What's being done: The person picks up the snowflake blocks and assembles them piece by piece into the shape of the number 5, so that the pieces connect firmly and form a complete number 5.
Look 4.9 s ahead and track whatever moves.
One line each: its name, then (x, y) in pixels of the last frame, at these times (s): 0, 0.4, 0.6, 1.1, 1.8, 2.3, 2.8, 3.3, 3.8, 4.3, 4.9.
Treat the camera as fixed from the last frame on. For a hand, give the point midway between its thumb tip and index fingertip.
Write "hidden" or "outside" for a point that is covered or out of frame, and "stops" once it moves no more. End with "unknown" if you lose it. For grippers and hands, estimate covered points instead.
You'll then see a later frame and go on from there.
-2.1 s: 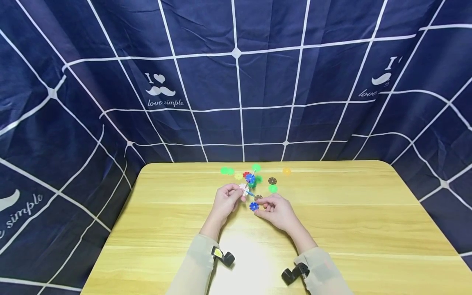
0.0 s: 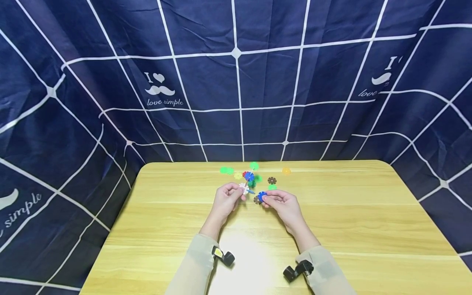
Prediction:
blue snowflake block: (263, 197) (261, 197) (261, 197) (261, 197) (261, 199) (258, 196) (253, 193) stops
brown snowflake block: (257, 200) (257, 200) (257, 200) (257, 200) (257, 200) (257, 200) (257, 200) (259, 201) (261, 203) (264, 204) (268, 196)
right hand: (271, 197) (270, 198) (270, 198) (270, 198) (269, 200) (268, 199) (264, 203) (264, 202) (268, 203) (270, 208) (276, 198)

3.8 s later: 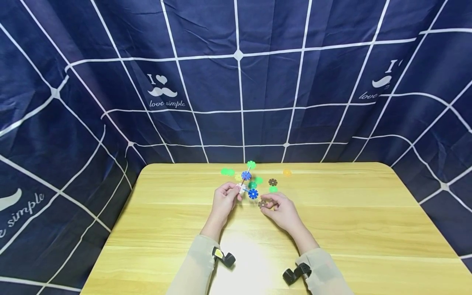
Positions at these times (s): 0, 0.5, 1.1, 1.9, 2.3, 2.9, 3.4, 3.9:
right hand: (269, 204) (271, 209) (277, 199) (275, 201) stops

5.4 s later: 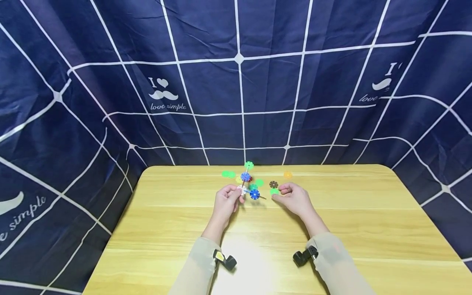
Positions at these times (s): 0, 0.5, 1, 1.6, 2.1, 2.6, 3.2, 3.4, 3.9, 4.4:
light green snowflake block: (275, 191) (274, 192) (277, 193) (276, 196) (272, 197) (268, 197) (267, 199) stops
right hand: (284, 193) (282, 194) (286, 197) (286, 195) (281, 197) (278, 197) (276, 199) stops

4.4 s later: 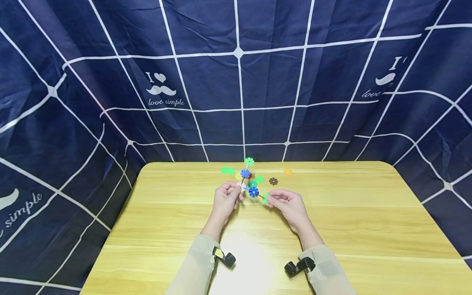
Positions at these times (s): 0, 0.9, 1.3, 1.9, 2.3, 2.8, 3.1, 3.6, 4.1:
multicolored snowflake block assembly: (247, 181) (248, 186) (250, 186) (258, 177) (257, 177) (253, 174) stops
blue snowflake block: (254, 192) (248, 195) (248, 193) (255, 183) (252, 185) (250, 182) stops
brown snowflake block: (261, 196) (253, 201) (251, 200) (255, 191) (254, 191) (251, 189) stops
light green snowflake block: (265, 198) (257, 207) (255, 207) (257, 197) (256, 199) (253, 195) stops
left hand: (249, 189) (246, 185) (248, 185) (260, 199) (261, 200) (256, 197) stops
right hand: (275, 199) (268, 206) (265, 207) (268, 199) (267, 200) (271, 198) (288, 182) (297, 171) (295, 173)

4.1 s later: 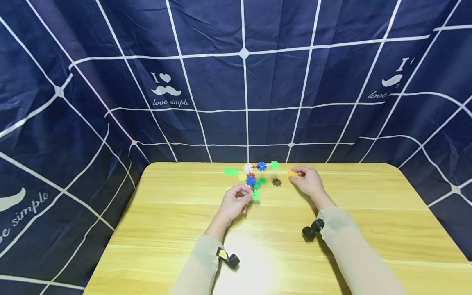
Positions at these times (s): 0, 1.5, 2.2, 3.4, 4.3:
orange snowflake block: (294, 174) (271, 195) (268, 195) (266, 197) (265, 198)
right hand: (299, 175) (278, 195) (277, 196) (273, 198) (272, 200)

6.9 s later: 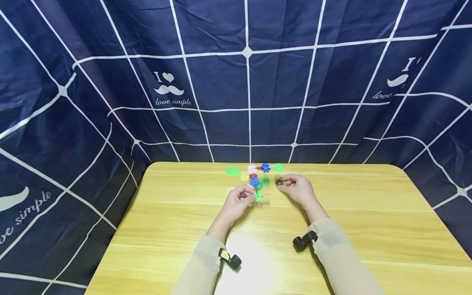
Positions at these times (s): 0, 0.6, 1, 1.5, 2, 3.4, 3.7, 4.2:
brown snowflake block: (280, 182) (281, 187) (282, 193) (284, 193) (273, 194) stops
right hand: (287, 185) (289, 188) (290, 191) (294, 191) (283, 195) stops

